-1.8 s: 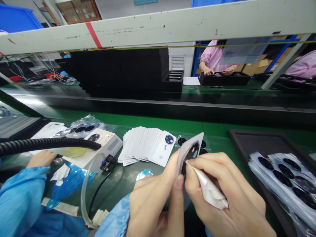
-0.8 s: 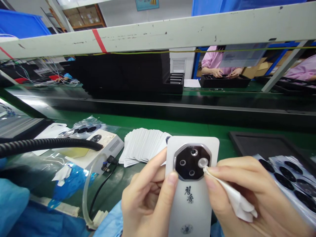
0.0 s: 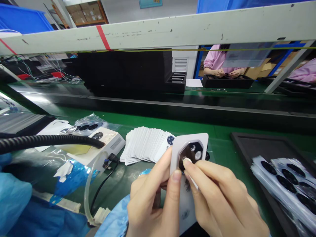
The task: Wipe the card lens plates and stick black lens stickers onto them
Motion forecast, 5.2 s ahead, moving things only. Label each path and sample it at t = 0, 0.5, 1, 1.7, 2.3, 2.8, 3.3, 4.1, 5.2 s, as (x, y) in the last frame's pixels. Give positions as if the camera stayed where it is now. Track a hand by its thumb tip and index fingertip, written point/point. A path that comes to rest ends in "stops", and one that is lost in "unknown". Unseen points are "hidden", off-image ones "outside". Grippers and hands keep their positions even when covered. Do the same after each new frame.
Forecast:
white phone back card with octagonal lens plate: (188, 186) (188, 187) (191, 203) (194, 204) (189, 201) (185, 203) (187, 205) (190, 205) (191, 206)
white wiping cloth: (191, 173) (207, 175) (208, 177) (227, 188) (211, 182) (210, 184) (236, 186) (220, 187) (245, 191)
left hand: (173, 173)/(169, 149) (171, 173)/(170, 151) (176, 173)/(174, 151) (181, 172)/(179, 149) (175, 174)/(174, 151) (172, 176)/(171, 154) (177, 173)/(177, 150) (177, 174)/(174, 152) unknown
right hand: (196, 182)/(186, 164) (200, 179)/(187, 165) (215, 177)/(203, 182) (217, 176)/(209, 175) (198, 177)/(185, 171) (199, 183)/(182, 175) (221, 173)/(217, 175) (204, 184)/(190, 177) (226, 175)/(226, 181)

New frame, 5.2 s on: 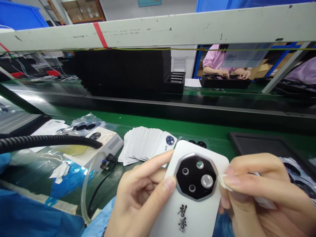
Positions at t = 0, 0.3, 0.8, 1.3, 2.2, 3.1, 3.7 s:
white phone back card with octagonal lens plate: (190, 208) (190, 208) (189, 204) (181, 195) (192, 203) (188, 197) (183, 194)
white wiping cloth: (244, 192) (243, 195) (204, 188) (182, 166) (242, 193) (195, 179) (183, 167)
right hand: (226, 176)/(225, 183) (225, 182)/(220, 187) (203, 180)/(191, 172) (194, 179)/(181, 170) (235, 178)/(225, 188) (198, 174)/(185, 170) (197, 170)/(181, 170)

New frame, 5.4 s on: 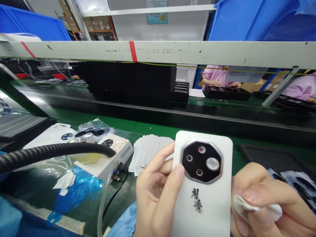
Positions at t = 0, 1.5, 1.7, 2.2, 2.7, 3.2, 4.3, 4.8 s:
white phone back card with octagonal lens plate: (201, 195) (196, 185) (198, 186) (200, 186) (201, 185) (200, 188) (199, 191) (199, 191)
white wiping cloth: hidden (234, 179) (237, 174) (241, 175) (242, 176) stops

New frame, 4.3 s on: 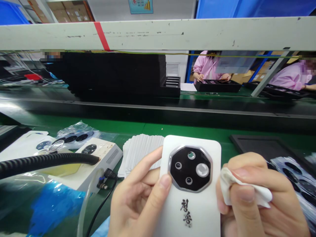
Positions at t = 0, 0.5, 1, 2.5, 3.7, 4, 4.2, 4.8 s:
white phone back card with octagonal lens plate: (191, 203) (191, 204) (194, 199) (209, 215) stops
white wiping cloth: (243, 188) (244, 189) (240, 173) (215, 162) (216, 161) (224, 164) (224, 173) (217, 185)
black octagonal lens sticker: hidden hidden hidden (199, 158) (204, 162) (197, 163) (192, 163) (204, 182)
left hand: (173, 166)/(167, 147) (171, 167)/(168, 148) (183, 167)/(159, 133) (200, 158)/(195, 153) (209, 165)/(204, 155) (196, 163)/(195, 154) (188, 160)/(191, 154) (208, 191)/(205, 173)
right hand: (237, 177)/(231, 178) (237, 178)/(230, 175) (227, 162)/(221, 162) (210, 162)/(209, 155) (211, 161)/(210, 155) (218, 163)/(216, 157) (218, 174)/(216, 165) (211, 202)/(208, 178)

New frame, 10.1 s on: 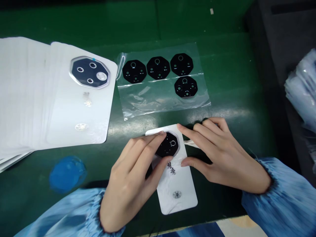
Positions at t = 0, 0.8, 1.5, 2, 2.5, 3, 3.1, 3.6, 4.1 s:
white phone back card with octagonal lens plate: (173, 169) (173, 169) (173, 169) (173, 169) (173, 169) (173, 169) (173, 169) (175, 176) (167, 202)
white wiping cloth: (190, 143) (190, 143) (190, 143) (191, 144) (192, 155) (196, 154) (197, 153) (204, 152) hidden
black octagonal lens sticker: (166, 144) (167, 144) (167, 144) (168, 145) (168, 144) (164, 144) (163, 143) (168, 163) (163, 204)
left hand: (165, 158)/(167, 135) (166, 157)/(168, 137) (167, 155)/(169, 136) (168, 156)/(173, 135) (167, 158)/(169, 130) (166, 162)/(158, 127) (166, 163)/(160, 127) (160, 172)/(151, 134) (148, 189)/(143, 190)
right hand: (182, 161)/(178, 127) (182, 161)/(178, 126) (183, 162)/(179, 127) (183, 161)/(180, 127) (186, 162)/(165, 147) (181, 163)/(157, 149) (178, 161)/(156, 150) (172, 162)/(176, 153) (148, 202)/(172, 192)

